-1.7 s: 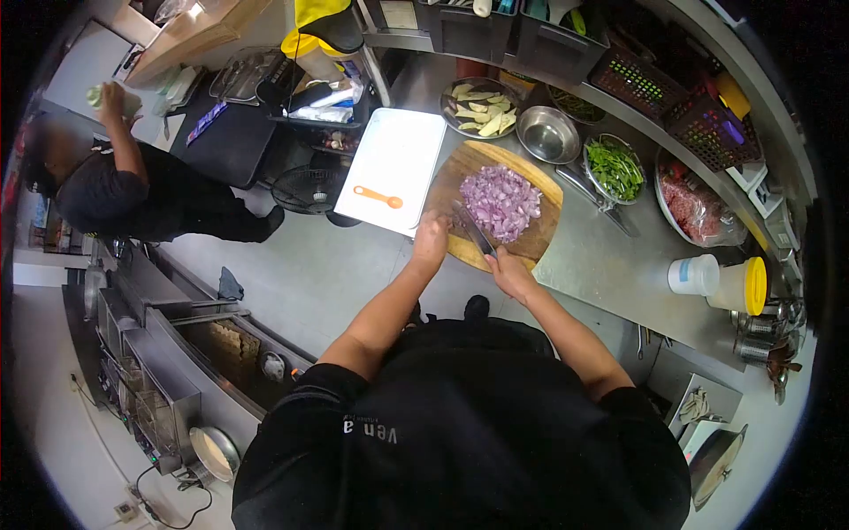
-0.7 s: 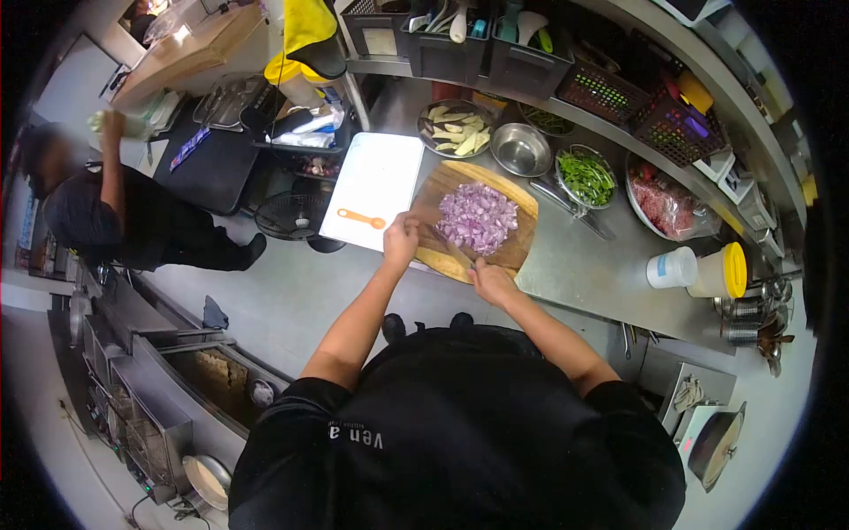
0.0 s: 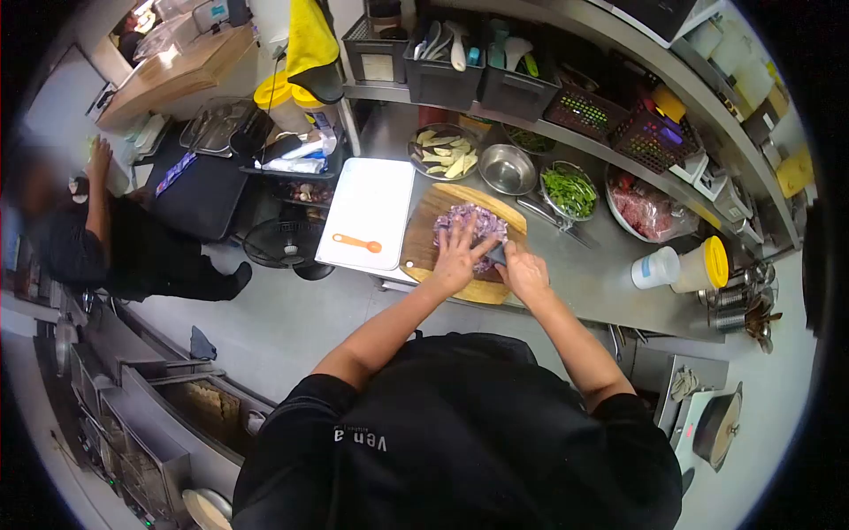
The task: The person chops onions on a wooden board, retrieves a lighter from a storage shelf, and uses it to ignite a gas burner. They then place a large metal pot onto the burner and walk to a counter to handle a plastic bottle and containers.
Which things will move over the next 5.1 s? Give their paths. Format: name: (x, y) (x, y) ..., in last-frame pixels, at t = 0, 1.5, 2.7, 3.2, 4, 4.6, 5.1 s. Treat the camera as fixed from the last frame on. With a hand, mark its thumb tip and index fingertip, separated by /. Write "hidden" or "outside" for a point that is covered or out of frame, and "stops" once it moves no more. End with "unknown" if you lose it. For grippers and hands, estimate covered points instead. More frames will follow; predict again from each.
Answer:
dark-handled kitchen knife: (497, 254) (512, 171) hidden hidden hidden hidden hidden
left hand: (468, 254)/(495, 232) (467, 266)/(458, 221) (216, 307)/(242, 298) (149, 327)/(155, 334) (109, 380)/(110, 392) (83, 345)/(82, 352) (87, 327)/(85, 332)
right hand: (500, 263)/(512, 248) (520, 188)/(523, 174) (220, 316)/(221, 310) (143, 309)/(150, 308) (113, 346)/(123, 334) (106, 310)/(112, 300) (112, 278)/(116, 273)

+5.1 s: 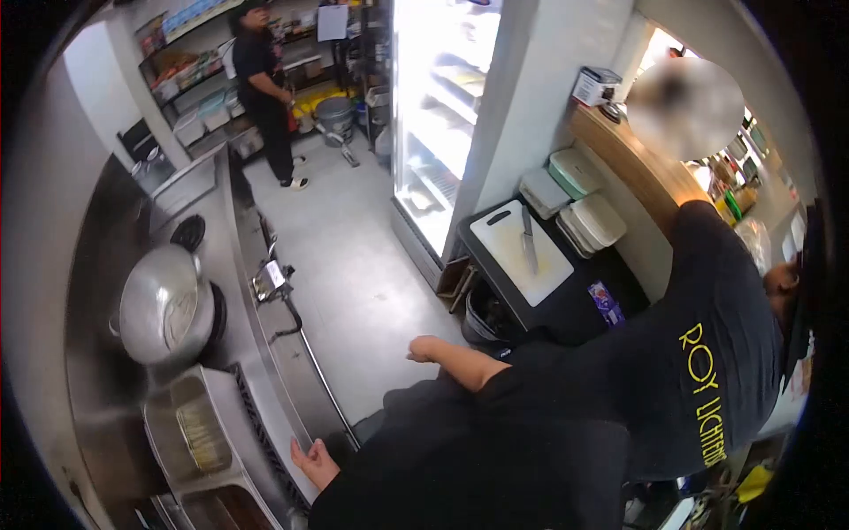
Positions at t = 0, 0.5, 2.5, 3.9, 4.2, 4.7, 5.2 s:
long black utility lighter: hidden hidden hidden hidden (340, 60) (300, 122) (218, 180)
left hand: (317, 440)/(293, 434) (309, 281)/(286, 270) (351, 44)/(351, 42) (355, 29)/(356, 30) (339, 63)/(344, 61) (293, 123)/(287, 116) (250, 192)/(252, 211)
right hand: (407, 356)/(419, 354) (441, 280)/(450, 285) (364, 145)/(367, 147) (331, 119)/(334, 125) (342, 70)/(338, 83) (297, 117)/(305, 120) (222, 169)/(230, 176)

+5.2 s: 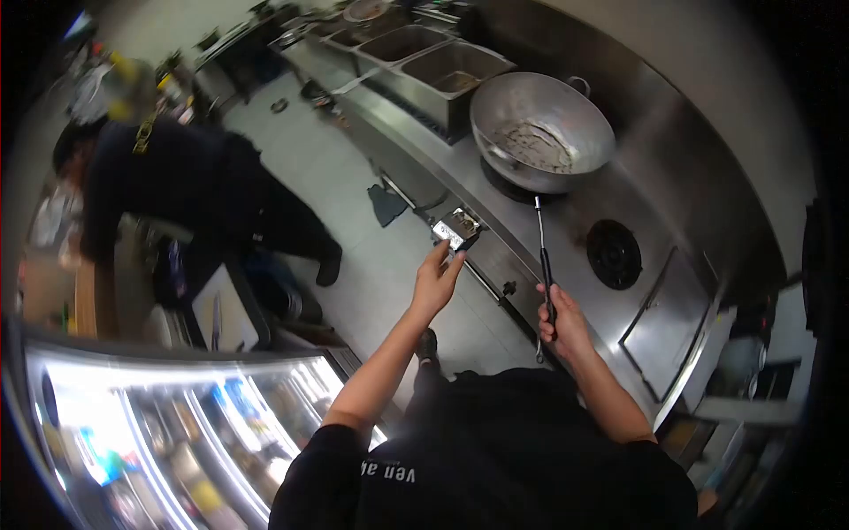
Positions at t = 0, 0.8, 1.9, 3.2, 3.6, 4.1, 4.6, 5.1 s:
long black utility lighter: (545, 265) (631, 313) (670, 288) (527, 212) (530, 196) (528, 179) (528, 175) (681, 184)
large metal wok pot: (541, 130) (547, 139) (644, 242) stops
left hand: (461, 253)/(447, 235) (526, 157)/(524, 153) (608, 246)/(607, 249) (439, 252)/(433, 249) (439, 244)/(440, 254) (438, 244)/(442, 255) (438, 243)/(442, 255) (434, 251)/(438, 257)
right hand: (553, 285)/(537, 289) (626, 331)/(617, 328) (672, 312)/(660, 305) (534, 219)/(529, 230) (535, 200)/(535, 213) (534, 180)/(544, 186) (533, 173)/(544, 184) (670, 195)/(673, 211)

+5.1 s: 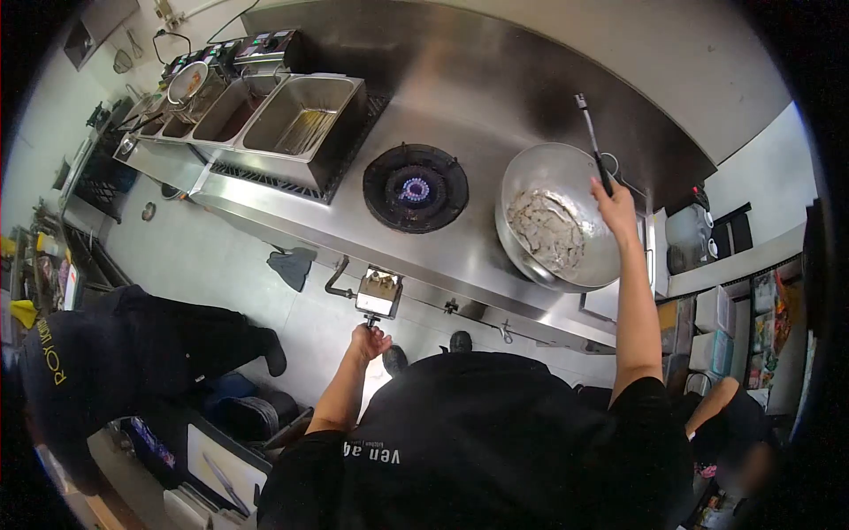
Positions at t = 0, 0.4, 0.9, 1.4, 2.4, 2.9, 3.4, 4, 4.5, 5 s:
long black utility lighter: (598, 159) (636, 160) (598, 156) (493, 103) (473, 95) (338, 155) (280, 401) outside outside outside
large metal wok pot: (562, 217) (562, 217) (558, 213) (440, 155) (413, 151) (406, 161) stops
left hand: (367, 319)/(374, 326) (482, 286)/(480, 294) (523, 250)/(511, 257) (363, 181)/(365, 189) (341, 175)/(337, 181) (293, 221)/(265, 209) (297, 437)/(261, 428) outside outside outside
right hand: (591, 178)/(596, 188) (630, 171)/(633, 181) (612, 173)/(615, 172) (518, 117)/(517, 117) (485, 109)/(493, 109) (359, 161)/(347, 171) (296, 384)/(303, 394) outside outside (451, 500)/(442, 495)

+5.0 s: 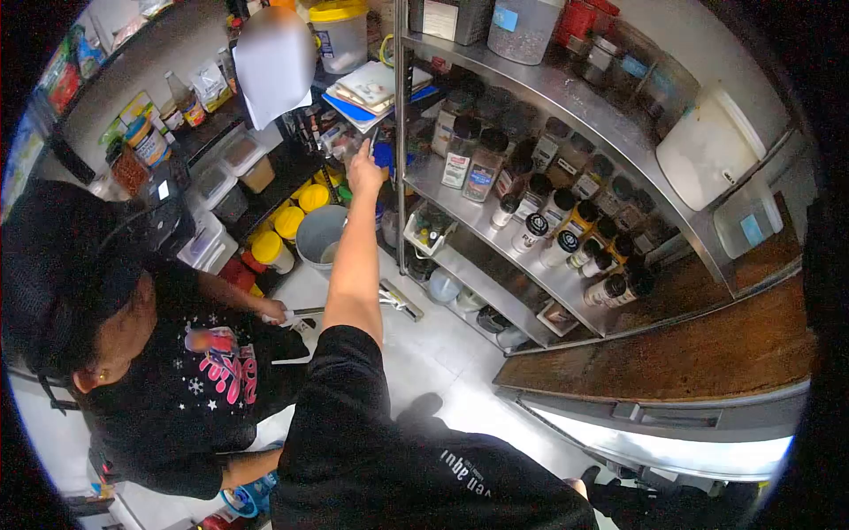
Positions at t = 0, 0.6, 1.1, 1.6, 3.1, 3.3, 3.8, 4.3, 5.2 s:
left hand: (371, 160)/(367, 136) (399, 181)/(397, 162) (488, 399)/(497, 386) (598, 499)/(610, 491) (777, 411)/(775, 408) stops
right hand: (559, 479)/(560, 478) (558, 483)/(555, 483) outside/(536, 528) outside unknown

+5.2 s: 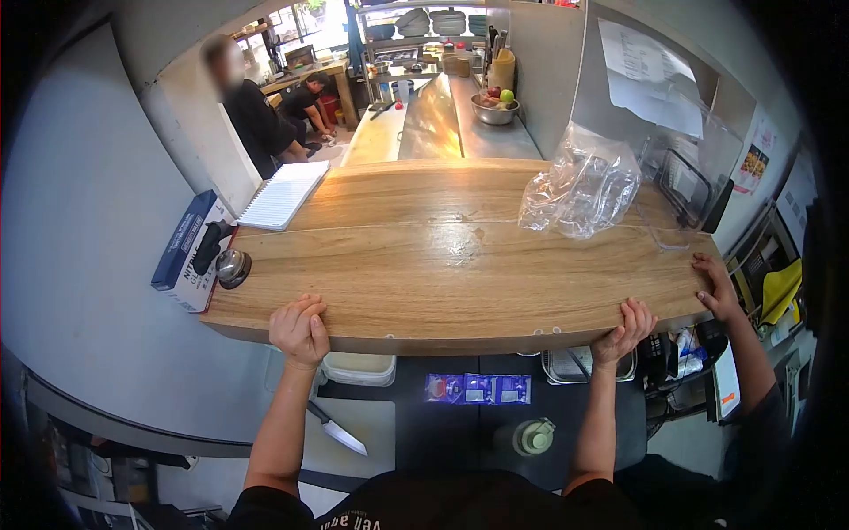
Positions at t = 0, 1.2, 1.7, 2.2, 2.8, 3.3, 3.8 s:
left hand: (317, 309)/(321, 304) (331, 373)/(332, 356) outside outside outside outside outside
right hand: (621, 324)/(625, 301) outside outside outside outside outside outside

